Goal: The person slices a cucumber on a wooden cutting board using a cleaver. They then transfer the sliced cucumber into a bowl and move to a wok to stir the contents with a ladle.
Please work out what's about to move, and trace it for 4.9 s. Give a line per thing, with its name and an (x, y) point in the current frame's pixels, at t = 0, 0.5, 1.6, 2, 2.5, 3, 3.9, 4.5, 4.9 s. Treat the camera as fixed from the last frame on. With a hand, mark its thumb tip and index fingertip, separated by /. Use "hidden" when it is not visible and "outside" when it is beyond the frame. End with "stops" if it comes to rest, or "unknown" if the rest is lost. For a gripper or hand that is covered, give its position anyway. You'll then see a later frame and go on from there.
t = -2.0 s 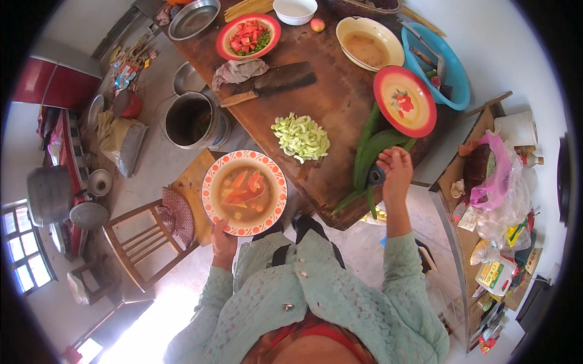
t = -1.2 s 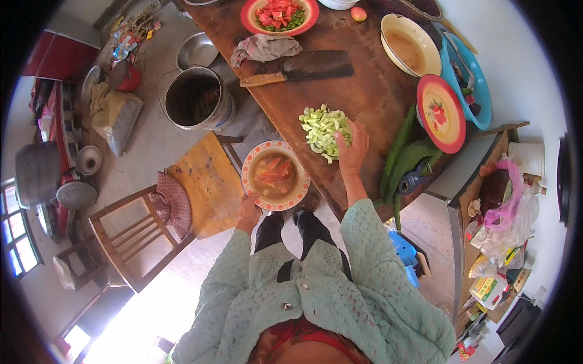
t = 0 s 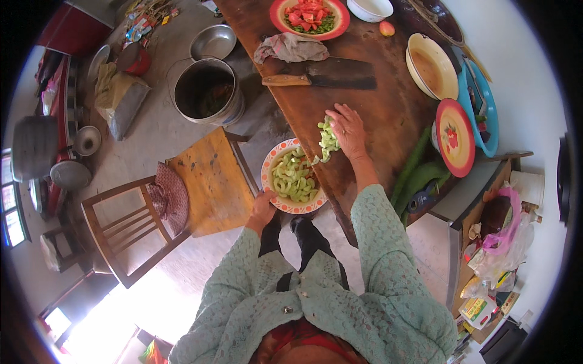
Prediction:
white bowl with orange-dotted rim: (295, 177) (292, 172) (278, 182) (267, 182) (299, 149) (349, 137) (372, 131) stops
pile of cucumber slices: (310, 159) (283, 171) (274, 185) (263, 183) (294, 149) (346, 136) (370, 130) stops
left hand: (275, 194)/(276, 186) (274, 190)/(275, 185) (260, 204)/(262, 192) (250, 207)/(253, 193) (272, 176)/(275, 160) (325, 149)/(326, 141) (318, 134)/(317, 124) stops
right hand: (331, 123)/(330, 112) (288, 173)/(283, 160) (326, 139)/(328, 121) (358, 175)/(369, 160) (354, 180)/(365, 164) (348, 186)/(360, 176) (344, 186)/(356, 171) stops

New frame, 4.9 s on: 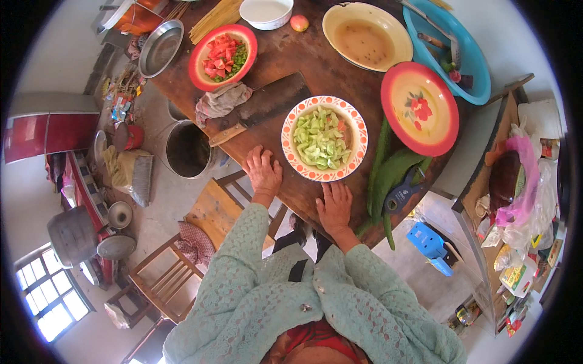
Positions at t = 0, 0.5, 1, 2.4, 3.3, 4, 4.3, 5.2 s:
white bowl with orange-dotted rim: (324, 138) (324, 137) (334, 121) stops
pile of cucumber slices: (321, 139) (321, 139) (330, 122) stops
grey-pink wiping rag: (222, 101) (222, 101) (222, 101) (234, 98) (293, 158) (294, 207) (253, 205) (243, 198)
left hand: (277, 162)/(270, 151) (278, 162)/(270, 151) (280, 162)/(273, 152) (239, 104)/(217, 96) (292, 176)/(294, 154) (289, 226)/(296, 213) (256, 206)/(249, 193) (247, 200)/(238, 187)
right hand: (319, 199)/(326, 181) (325, 178)/(317, 177) (342, 155)/(333, 155) (303, 197)/(311, 177) (301, 197)/(319, 172) (308, 217)/(306, 187) (312, 225)/(317, 199) (310, 229)/(319, 202)

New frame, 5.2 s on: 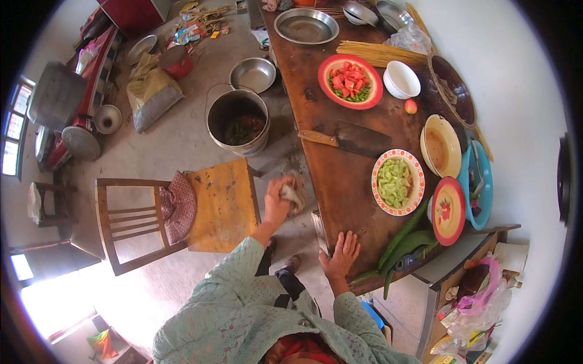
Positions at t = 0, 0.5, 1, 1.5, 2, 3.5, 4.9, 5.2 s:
grey-pink wiping rag: (292, 195) (332, 232) (341, 232) (351, 225) stops
left hand: (289, 197)/(291, 182) (330, 230)/(341, 220) (325, 240)/(329, 215) (250, 292)/(251, 284) (202, 302)/(201, 296) (232, 359)/(231, 356) (136, 312)/(138, 311) (126, 300)/(128, 298)
right hand: (321, 250)/(343, 233) (322, 250)/(340, 234) (328, 242)/(339, 233) (330, 238)/(339, 230) (330, 259)/(343, 248) (124, 235)/(126, 228) (135, 231)/(129, 213) (135, 231)/(143, 215)

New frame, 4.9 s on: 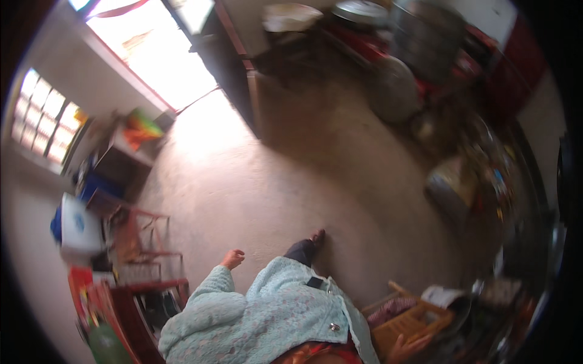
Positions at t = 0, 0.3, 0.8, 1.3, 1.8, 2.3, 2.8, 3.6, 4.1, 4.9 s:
left hand: (241, 259)/(242, 257) (250, 240)/(251, 237) (330, 171)/(334, 170) (354, 165)/(354, 166) (409, 169)/(407, 170) (469, 170)/(469, 172) (465, 172)/(463, 172) (500, 181)/(499, 182) (510, 173)/(508, 175) (528, 185)/(527, 186)
right hand: (406, 335)/(423, 331) (409, 343)/(421, 343) (398, 348)/(410, 354) (418, 347)/(416, 349) (489, 310)/(485, 312) (480, 303)/(475, 305) (502, 291)/(502, 292) (522, 278)/(523, 282) (533, 266)/(533, 268) (546, 244)/(547, 251)

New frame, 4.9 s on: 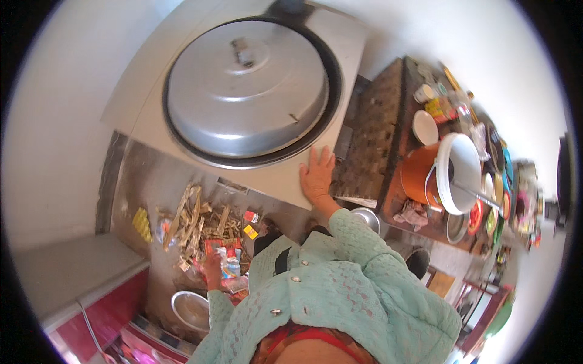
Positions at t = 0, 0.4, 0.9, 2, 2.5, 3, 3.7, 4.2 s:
large domed metal wok lid: (248, 87) (248, 87) (248, 87) (167, 72) (146, 96) (162, 79) (171, 53) (170, 51)
left hand: (217, 258)/(218, 253) (199, 187)/(197, 180) (246, 62)/(231, 58) (130, 51)/(127, 56) (123, 76)/(120, 80) (137, 60)/(137, 63) (155, 45)/(151, 38) (260, 110)/(266, 98)
right hand: (304, 166)/(316, 148) (293, 170)/(305, 152) (296, 174)/(306, 155) (301, 173)/(308, 155) (305, 175)/(313, 158) (304, 179)/(314, 161) (297, 177)/(309, 160) (291, 174)/(304, 155)

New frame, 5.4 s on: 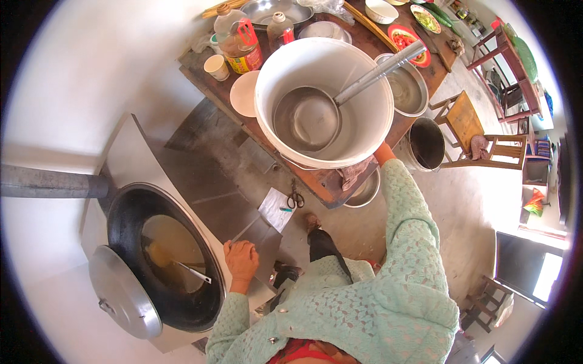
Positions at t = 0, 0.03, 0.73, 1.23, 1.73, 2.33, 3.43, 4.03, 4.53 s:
long metal ladle: (186, 267) (186, 267) (186, 267) (186, 267) (184, 265) (174, 289) (160, 285) stops
steel wool scrubber: hidden hidden (412, 130) (350, 214) (208, 259) (215, 253) hidden hidden hidden
left hand: (253, 249)/(253, 246) (253, 249)/(253, 246) (253, 248)/(252, 244) (226, 252)/(214, 247) (213, 275)/(209, 276) (193, 317)/(184, 315) (190, 316)/(184, 320) stops
right hand: (366, 131)/(371, 126) (367, 129)/(372, 125) (425, 129)/(416, 120) (364, 201)/(344, 190) (215, 266)/(196, 251) (221, 253)/(212, 251) (169, 256)/(162, 246) (206, 236)/(201, 234) (205, 260)/(200, 263)

